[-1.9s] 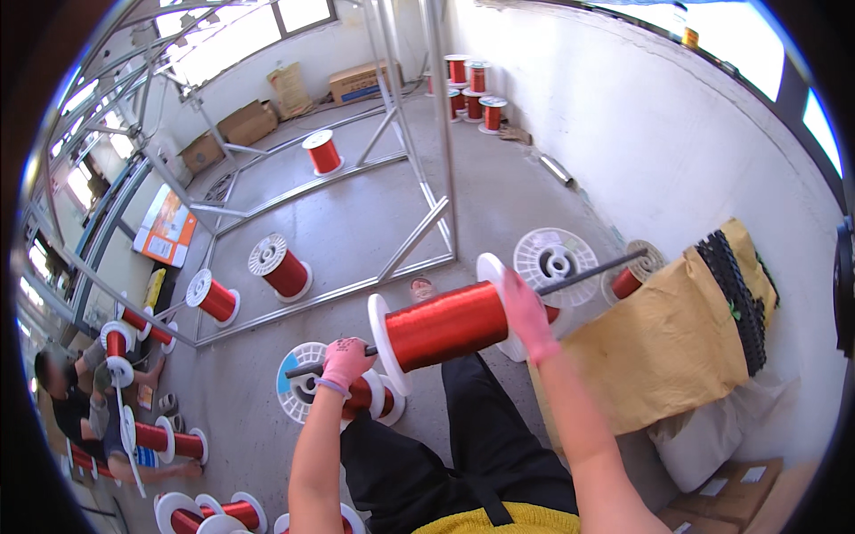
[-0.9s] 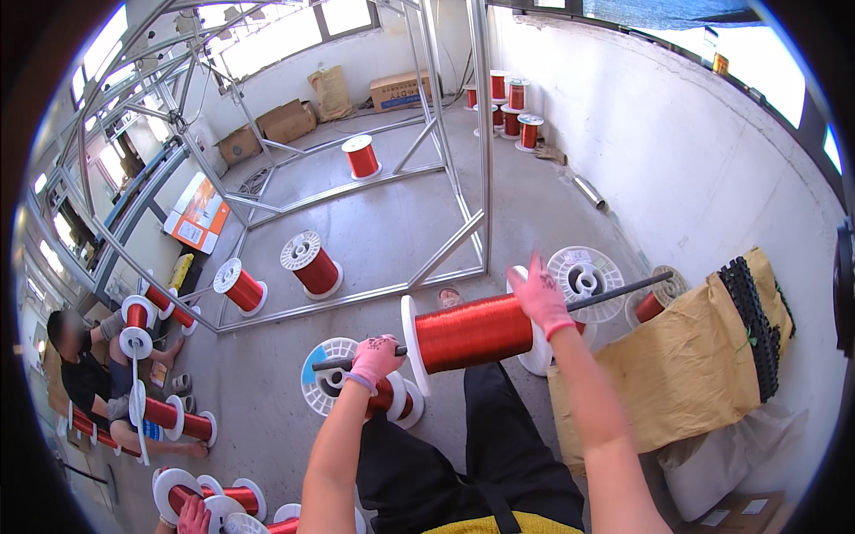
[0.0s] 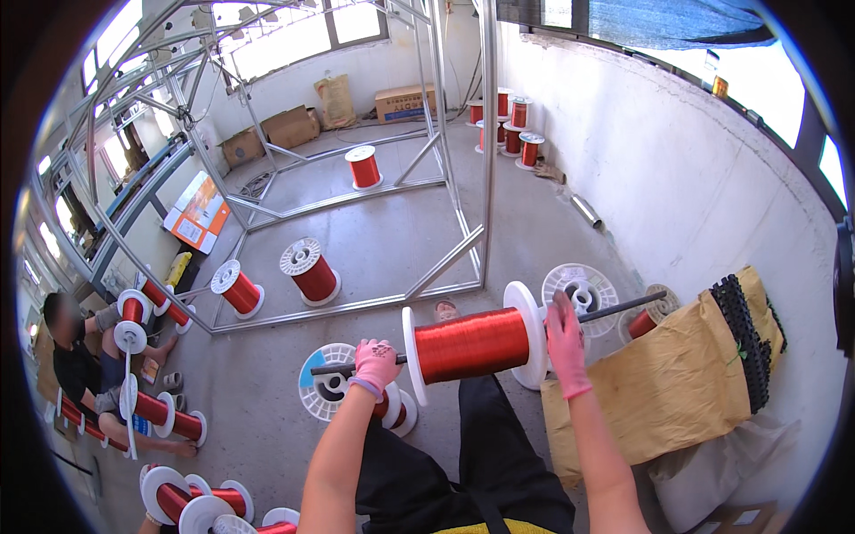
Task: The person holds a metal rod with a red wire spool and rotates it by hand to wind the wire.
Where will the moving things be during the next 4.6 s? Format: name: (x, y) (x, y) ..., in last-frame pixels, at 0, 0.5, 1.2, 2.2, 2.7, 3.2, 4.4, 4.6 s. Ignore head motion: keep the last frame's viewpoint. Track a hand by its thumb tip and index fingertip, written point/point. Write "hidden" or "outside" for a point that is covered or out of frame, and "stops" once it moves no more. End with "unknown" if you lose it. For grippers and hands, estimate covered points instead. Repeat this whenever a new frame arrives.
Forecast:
dark metal rod: (588, 316) (564, 325) (593, 317) (566, 326) (582, 321) (557, 324) (576, 322) (569, 328)
right hand: (551, 309)/(559, 295) (537, 397)/(547, 379) (544, 279)/(553, 267) (578, 369)/(579, 359) (508, 270)/(531, 269) (558, 446)/(555, 436) (525, 299)/(537, 290) (548, 427)/(553, 415)

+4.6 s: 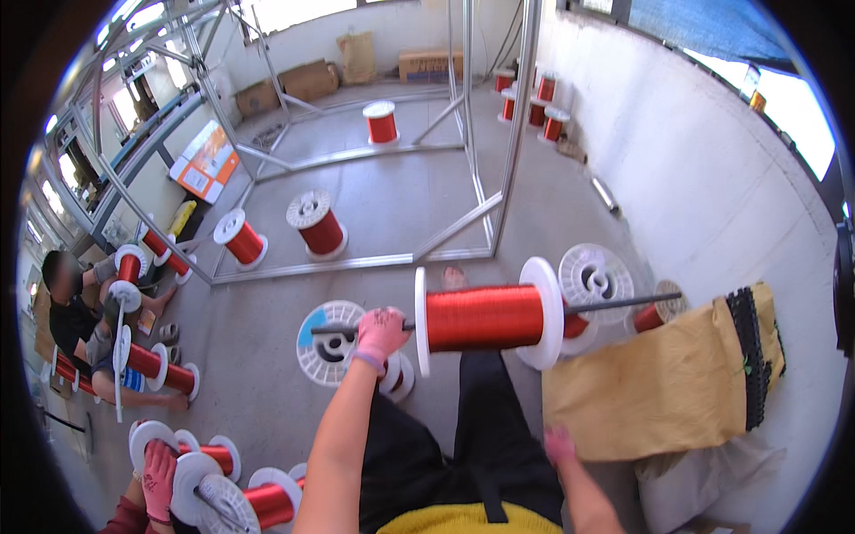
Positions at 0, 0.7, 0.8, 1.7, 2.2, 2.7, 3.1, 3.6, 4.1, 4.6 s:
dark metal rod: (578, 308) (574, 306) (565, 307) (574, 306) (573, 307) (580, 314) (576, 309) (619, 302) (580, 311) (580, 309)
right hand: (543, 407)/(549, 395) (586, 325)/(583, 327) (575, 273)/(577, 271) (559, 407)/(565, 403) (582, 290)/(580, 289) (540, 407)/(553, 393) (551, 400)/(565, 393) (576, 289)/(567, 291) (542, 406)/(554, 388) (554, 408)/(565, 398)

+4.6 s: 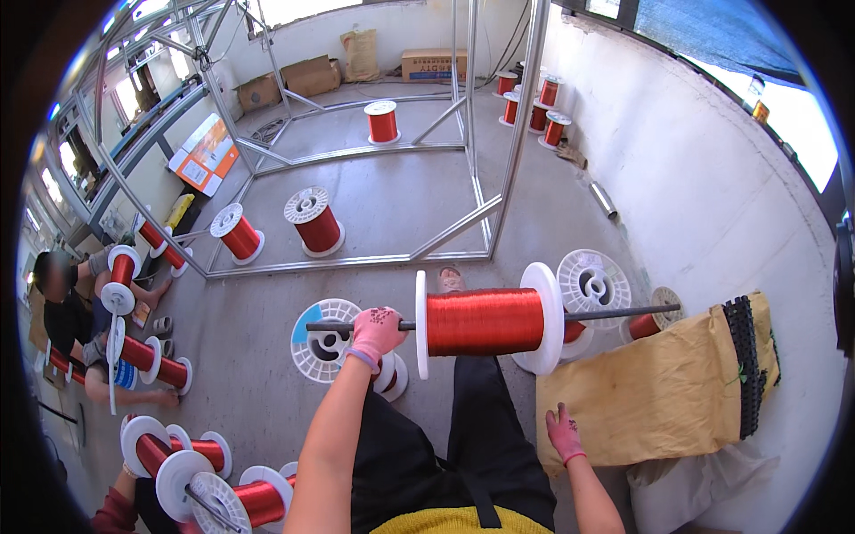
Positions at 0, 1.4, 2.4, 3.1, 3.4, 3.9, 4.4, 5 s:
dark metal rod: (578, 316) (579, 319) (571, 317) (563, 307) (578, 305) (571, 307) (595, 304) (567, 308)
right hand: (549, 415)/(561, 405) (557, 402)/(566, 391) (550, 382)/(546, 376) (577, 277)/(570, 281) (534, 284)/(558, 270) (559, 394)/(569, 385) (545, 237)/(564, 230) (540, 424)/(550, 414)

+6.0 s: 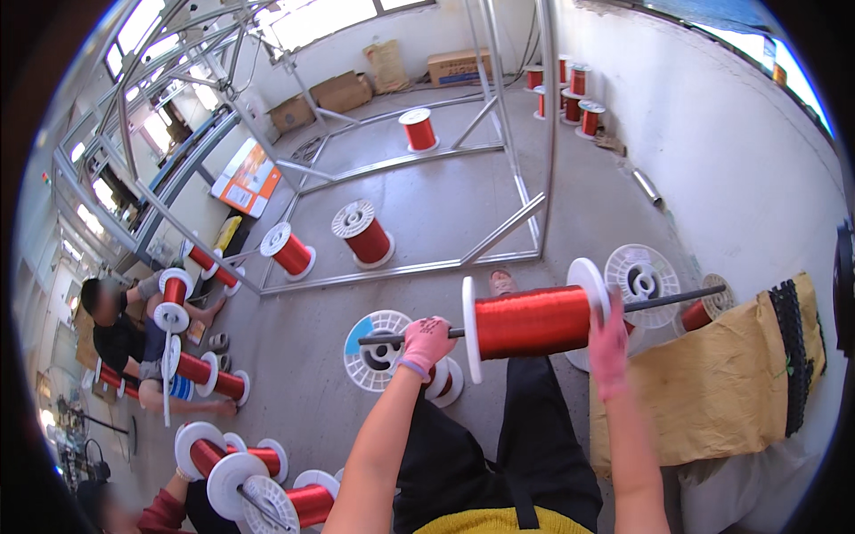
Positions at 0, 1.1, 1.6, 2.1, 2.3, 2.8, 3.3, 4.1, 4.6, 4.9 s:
white spool of red wire: (532, 323) (535, 320) (545, 318) stops
dark metal rod: (633, 307) (640, 303) (637, 306) (624, 307) (647, 304) (639, 306) (673, 302) (639, 308) (631, 306) (656, 307)
left hand: (452, 338)/(443, 337) (456, 336)/(445, 331) (463, 333)/(454, 329) (454, 334)/(446, 332) (456, 335)/(450, 332) stops
right hand: (592, 314)/(608, 295) (593, 278)/(612, 262) (607, 409)/(609, 394) (606, 248)/(619, 231) (591, 272)/(606, 256) (607, 410)/(612, 395) (634, 267)/(642, 248) (596, 403)/(603, 390) (647, 268)/(651, 252) (604, 270)/(618, 253)

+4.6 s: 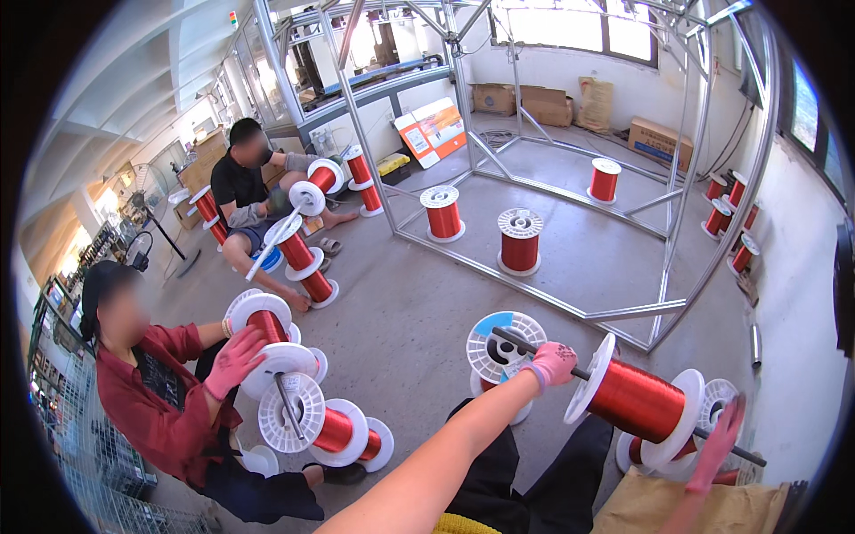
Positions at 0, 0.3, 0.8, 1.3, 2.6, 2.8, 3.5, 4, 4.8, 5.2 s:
dark metal rod: (700, 433) (716, 444) (712, 442) (709, 440) (722, 446) (706, 440) (699, 437) (708, 443) (691, 437) (706, 446)
right hand: (730, 407)/(738, 397) (701, 390)/(716, 384) (619, 512)/(629, 502) (705, 405)/(717, 403) (717, 385)/(723, 382) (695, 384)/(708, 387) (658, 483)/(660, 479) (701, 378)/(709, 381) (649, 489)/(651, 486) (697, 377)/(713, 376)

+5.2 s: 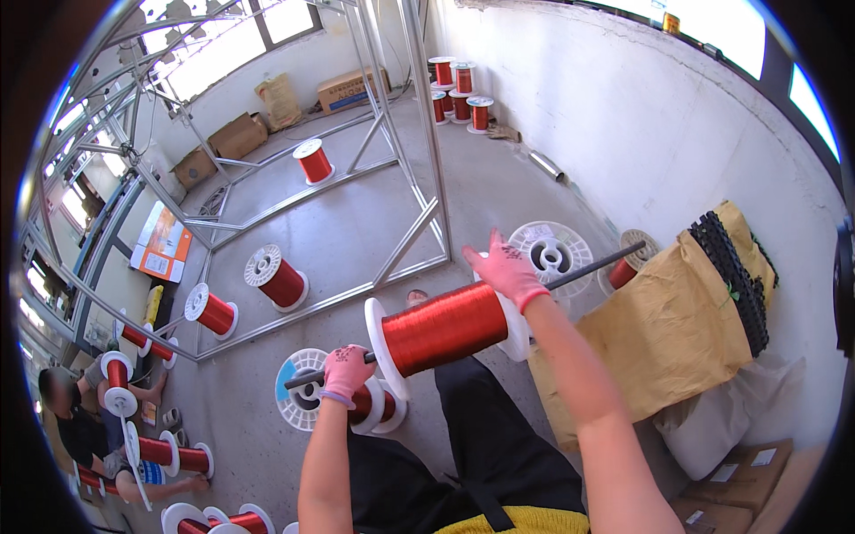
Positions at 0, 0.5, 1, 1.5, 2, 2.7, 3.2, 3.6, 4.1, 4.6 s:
dark metal rod: (557, 283) (537, 294) (541, 285) (561, 261) (530, 280) stops
right hand: (477, 255)/(496, 236) (539, 405)/(540, 397) (522, 295)/(508, 301) (511, 259)/(511, 269) (532, 395)/(532, 382) (547, 287)/(543, 279) (486, 283)/(498, 267) (538, 404)/(541, 399) (549, 319)/(546, 314) (493, 297)/(501, 281)

